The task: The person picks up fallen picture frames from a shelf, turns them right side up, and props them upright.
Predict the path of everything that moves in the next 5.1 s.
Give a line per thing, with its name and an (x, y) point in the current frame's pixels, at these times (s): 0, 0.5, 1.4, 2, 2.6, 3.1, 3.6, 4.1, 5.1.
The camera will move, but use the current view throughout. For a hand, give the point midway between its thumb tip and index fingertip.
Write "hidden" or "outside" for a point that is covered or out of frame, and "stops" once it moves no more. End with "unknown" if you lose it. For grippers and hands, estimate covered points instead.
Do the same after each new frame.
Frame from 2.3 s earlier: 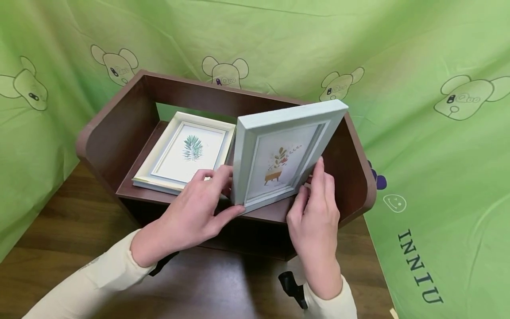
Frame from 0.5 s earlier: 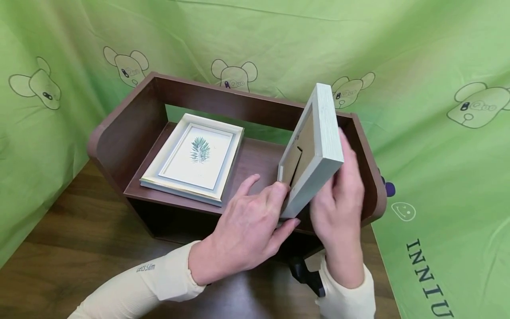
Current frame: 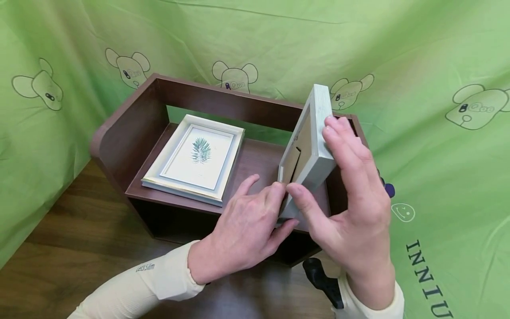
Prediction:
pale blue picture frame with flower pot print: (306, 152) (307, 153) (305, 153) (296, 153) (280, 152) (279, 152) (278, 152) (284, 149) (287, 151)
left hand: (302, 209) (297, 201) (297, 176) (282, 170) (272, 170) (272, 170) (259, 175) (294, 250) (279, 233)
right hand: (324, 157) (323, 158) (320, 159) (305, 155) (276, 152) (275, 149) (339, 132) (306, 135) (319, 147)

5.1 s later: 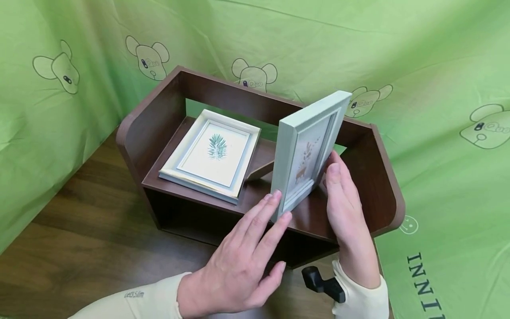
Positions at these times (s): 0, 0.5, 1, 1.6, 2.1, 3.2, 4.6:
pale blue picture frame with flower pot print: (308, 155) (314, 157) (327, 161) (335, 165) stops
left hand: (298, 237) (288, 219) (289, 208) (294, 210) (292, 211) (203, 153) (189, 162)
right hand: (340, 154) (358, 175) (359, 198) (361, 212) (365, 216) (249, 175) (248, 181)

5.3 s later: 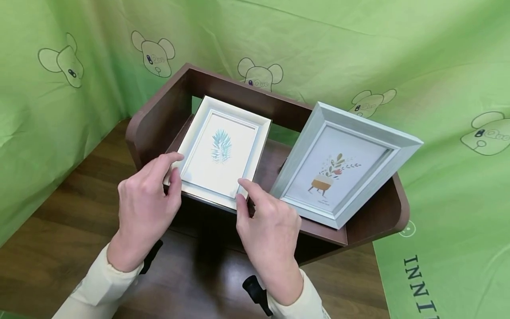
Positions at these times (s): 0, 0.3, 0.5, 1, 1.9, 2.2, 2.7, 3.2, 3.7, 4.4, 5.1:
cream and gold picture frame with green leaf print: (221, 152) (222, 142) (221, 138) (224, 133) (221, 143) (220, 147) (218, 141) (217, 137) (228, 134) (243, 133) (238, 132)
left hand: (189, 166) (192, 160) (192, 159) (187, 151) (185, 157) (184, 163) (185, 169) (195, 182) (216, 185) (237, 183) (235, 183)
right hand: (254, 189) (253, 183) (252, 180) (255, 187) (262, 192) (263, 189) (261, 173) (259, 158) (256, 147) (249, 137) (273, 122)

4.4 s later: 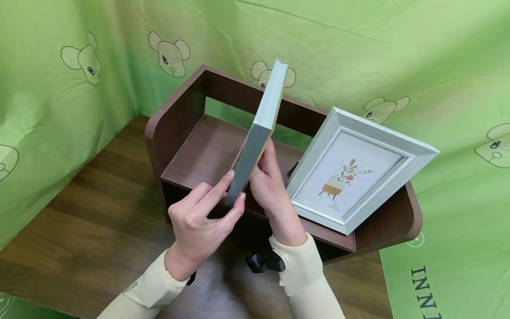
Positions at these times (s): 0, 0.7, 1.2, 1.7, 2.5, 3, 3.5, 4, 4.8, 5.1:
cream and gold picture frame with green leaf print: (257, 135) (253, 134) (252, 133) (253, 134) (240, 131) (228, 130) (226, 130) (227, 129) stops
left hand: (249, 184) (248, 184) (248, 186) (234, 184) (209, 168) (205, 169) (205, 169) (203, 169) (240, 222) (239, 218)
right hand: (261, 139) (291, 125) (255, 132) (257, 131) (236, 126) (219, 121) (217, 121) (239, 112) (269, 117) (268, 121)

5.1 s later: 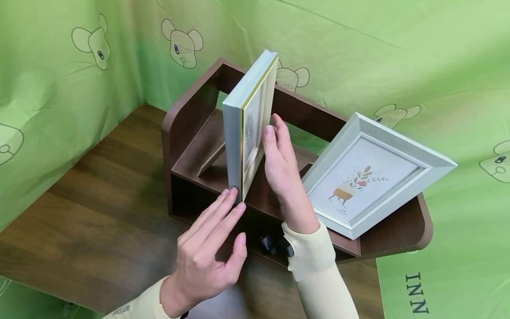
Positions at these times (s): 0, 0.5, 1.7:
left hand: (255, 218) (235, 202) (214, 159)
right hand: (284, 121) (285, 133) (286, 179)

